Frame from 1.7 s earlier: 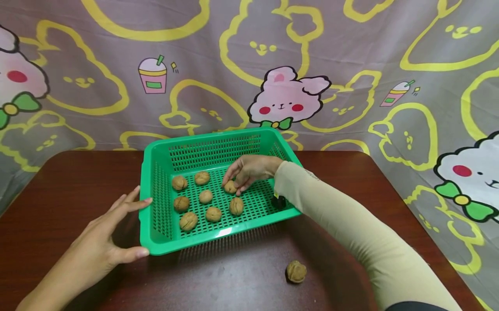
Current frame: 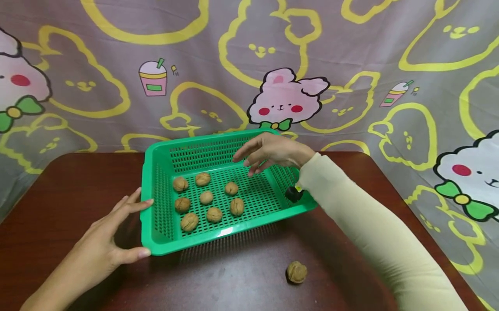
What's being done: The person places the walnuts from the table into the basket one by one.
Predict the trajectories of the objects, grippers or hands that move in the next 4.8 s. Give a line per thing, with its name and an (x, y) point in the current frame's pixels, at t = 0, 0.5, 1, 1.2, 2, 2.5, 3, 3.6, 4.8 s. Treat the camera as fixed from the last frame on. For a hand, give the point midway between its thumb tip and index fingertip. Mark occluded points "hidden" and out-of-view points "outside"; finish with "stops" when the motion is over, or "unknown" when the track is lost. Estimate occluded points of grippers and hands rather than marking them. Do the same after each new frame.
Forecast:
brown walnut: (296, 272) (296, 272) (296, 272) (296, 272) (296, 272) (294, 273) (294, 267) (283, 222) (230, 152)
right hand: (238, 162) (287, 188) (313, 239) (313, 253) (297, 273) (293, 276) (293, 268) (280, 221) (228, 150)

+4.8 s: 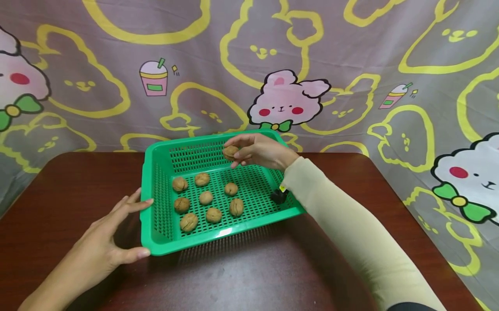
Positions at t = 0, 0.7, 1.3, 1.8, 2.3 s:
brown walnut: (231, 152) (228, 168) stops
right hand: (228, 151) (225, 167) (224, 170) (224, 168) (229, 158)

